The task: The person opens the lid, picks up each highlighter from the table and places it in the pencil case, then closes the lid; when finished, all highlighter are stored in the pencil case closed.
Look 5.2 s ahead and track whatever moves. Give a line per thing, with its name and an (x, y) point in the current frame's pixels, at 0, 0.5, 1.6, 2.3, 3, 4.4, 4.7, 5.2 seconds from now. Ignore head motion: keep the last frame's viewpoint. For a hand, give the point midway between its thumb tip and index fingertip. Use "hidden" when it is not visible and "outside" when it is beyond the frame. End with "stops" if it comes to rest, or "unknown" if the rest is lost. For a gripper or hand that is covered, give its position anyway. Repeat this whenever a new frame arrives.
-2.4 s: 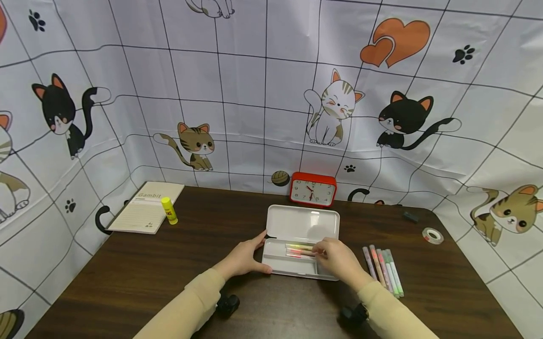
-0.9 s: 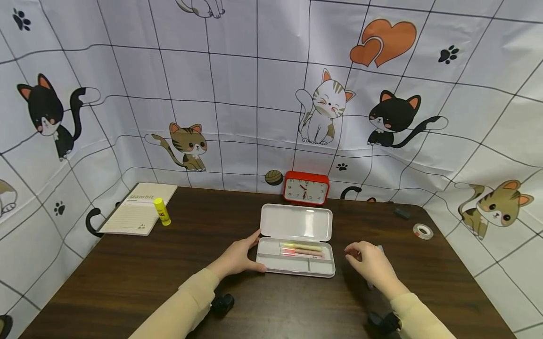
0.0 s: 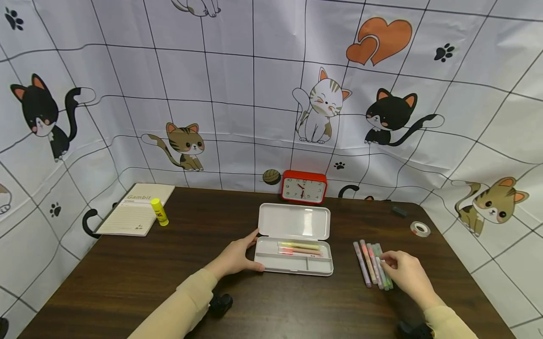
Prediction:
light green highlighter: (385, 266) (386, 267) (390, 261) (373, 253) (342, 248) (301, 250) stops
right hand: (376, 261) (379, 264) (391, 265) (374, 256) (341, 249) (308, 248) (312, 248) (326, 249)

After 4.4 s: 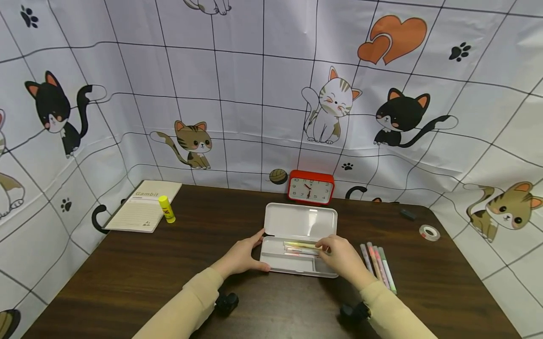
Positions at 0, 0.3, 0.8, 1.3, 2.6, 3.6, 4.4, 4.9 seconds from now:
dark green highlighter: (387, 270) (387, 270) (387, 270) (387, 270) (387, 270) (393, 272) (390, 260) (370, 257)
right hand: (314, 249) (319, 249) (332, 250) (354, 255) (386, 266) (389, 269) (387, 262) (369, 257)

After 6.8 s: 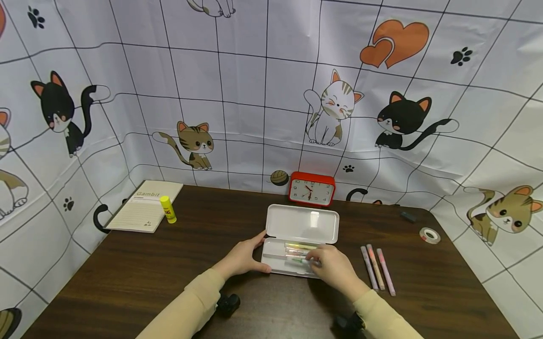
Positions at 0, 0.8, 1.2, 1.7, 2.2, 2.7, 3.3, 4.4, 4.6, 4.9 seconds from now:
dark green highlighter: (307, 263) (290, 261) stops
right hand: (306, 262) (289, 259) (292, 260) (293, 258) (311, 258) (337, 258) (367, 264) (386, 272) (388, 273) (390, 272)

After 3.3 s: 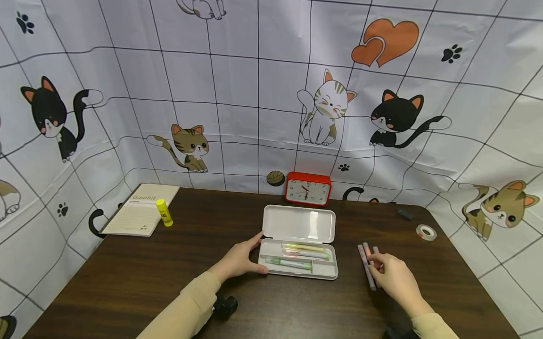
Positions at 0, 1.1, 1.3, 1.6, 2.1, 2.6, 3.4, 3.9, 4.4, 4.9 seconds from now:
pink highlighter: (378, 254) (384, 269) (386, 269) (386, 266) (374, 263) (358, 259) (322, 258) (306, 260) (294, 262) (288, 268)
right hand: (364, 263) (382, 270) (385, 271) (387, 270) (375, 266) (360, 262) (328, 260) (309, 262) (292, 261) (292, 260)

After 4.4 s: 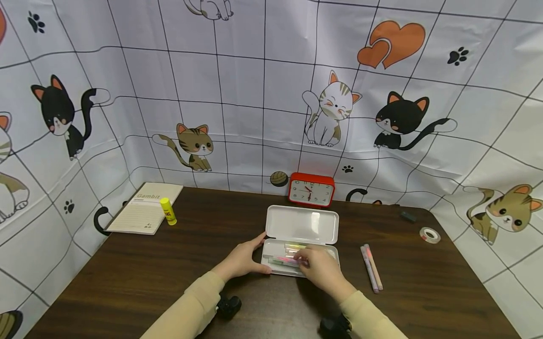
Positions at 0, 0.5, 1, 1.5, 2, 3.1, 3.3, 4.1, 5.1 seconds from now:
right hand: (295, 261) (295, 261) (303, 259) (317, 258) (339, 261) (371, 268) (371, 267) (380, 271) (382, 270)

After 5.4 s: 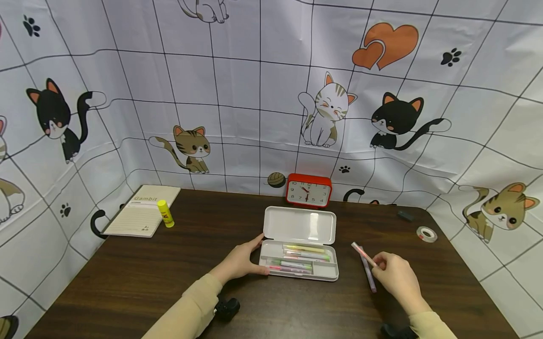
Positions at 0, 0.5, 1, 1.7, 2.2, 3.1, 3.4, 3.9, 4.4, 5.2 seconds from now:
orange highlighter: (369, 259) (356, 259) (338, 260) (308, 260) (296, 263) (289, 264) stops
right hand: (370, 266) (358, 265) (341, 264) (313, 265) (297, 264) (295, 264) (296, 265) (308, 261) (327, 259) (361, 264)

